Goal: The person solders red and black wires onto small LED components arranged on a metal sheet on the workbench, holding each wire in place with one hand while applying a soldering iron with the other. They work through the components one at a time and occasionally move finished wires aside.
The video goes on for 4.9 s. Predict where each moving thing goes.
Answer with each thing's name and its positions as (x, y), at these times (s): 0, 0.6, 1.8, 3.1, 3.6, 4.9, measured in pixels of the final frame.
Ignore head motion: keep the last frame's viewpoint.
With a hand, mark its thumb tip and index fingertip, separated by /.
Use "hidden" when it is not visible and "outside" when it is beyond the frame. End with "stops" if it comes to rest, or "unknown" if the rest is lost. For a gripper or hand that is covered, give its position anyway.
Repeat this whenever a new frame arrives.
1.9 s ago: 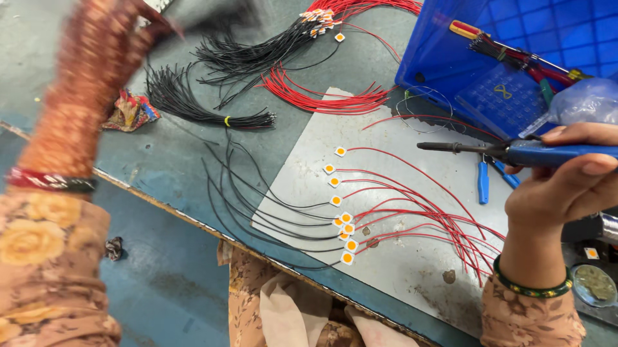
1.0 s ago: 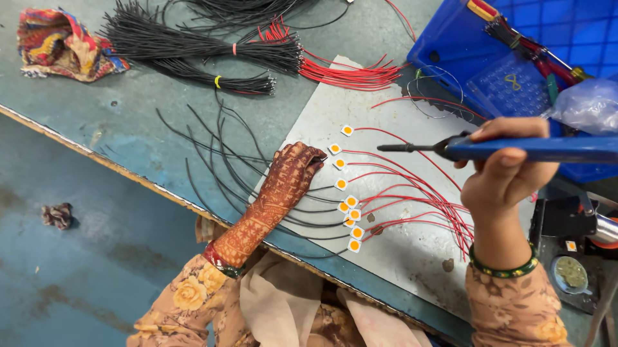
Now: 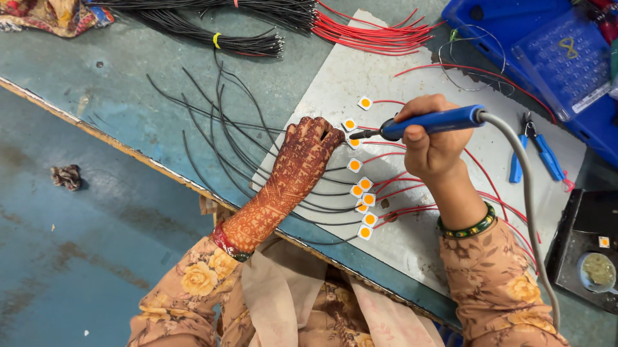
blue soldering iron: (420, 123) (417, 126) (395, 143) (437, 135) (426, 145) (400, 148)
right hand: (408, 128)/(403, 118) (401, 132)/(399, 121) (371, 144)/(381, 135) (432, 143)/(428, 124) (418, 154)/(417, 131) (387, 138)/(396, 135)

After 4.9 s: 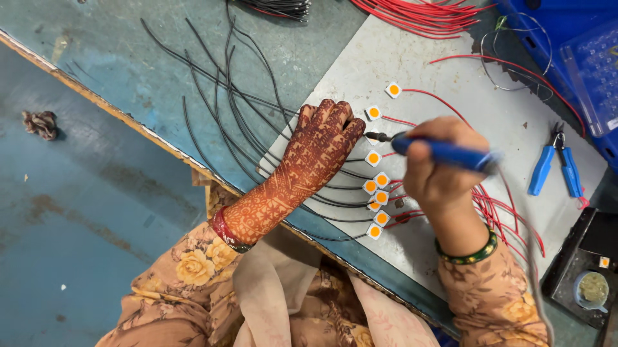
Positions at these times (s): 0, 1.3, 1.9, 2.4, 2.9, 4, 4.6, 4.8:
blue soldering iron: (430, 150) (557, 128) (615, 140) outside outside (484, 118) (452, 116) (446, 118)
black wire bundle with yellow band: (270, 6) (270, 6) outside outside outside stops
single black wire: (249, 98) (250, 103) (258, 113) stops
left hand: (349, 140)/(356, 128) (349, 143)/(352, 131) outside unknown
right hand: (419, 138)/(425, 133) (617, 135)/(591, 118) outside/(617, 144) outside outside (486, 122)/(462, 104) (449, 116)/(434, 105) (443, 116)/(428, 107)

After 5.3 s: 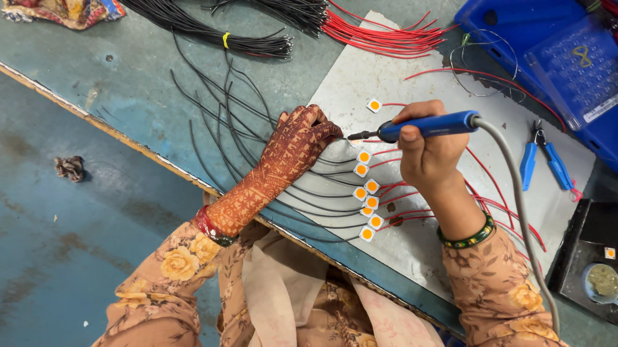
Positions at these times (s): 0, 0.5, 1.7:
blue soldering iron: (417, 127) (408, 130) (577, 117)
black wire bundle with yellow band: (211, 36) (211, 36) (189, 26)
single black wire: (249, 107) (253, 106) (261, 112)
left hand: (327, 143)/(336, 135) (331, 139)/(339, 132) (273, 31)/(266, 22)
right hand: (406, 124)/(402, 120) (388, 126)/(391, 124) outside/(601, 118)

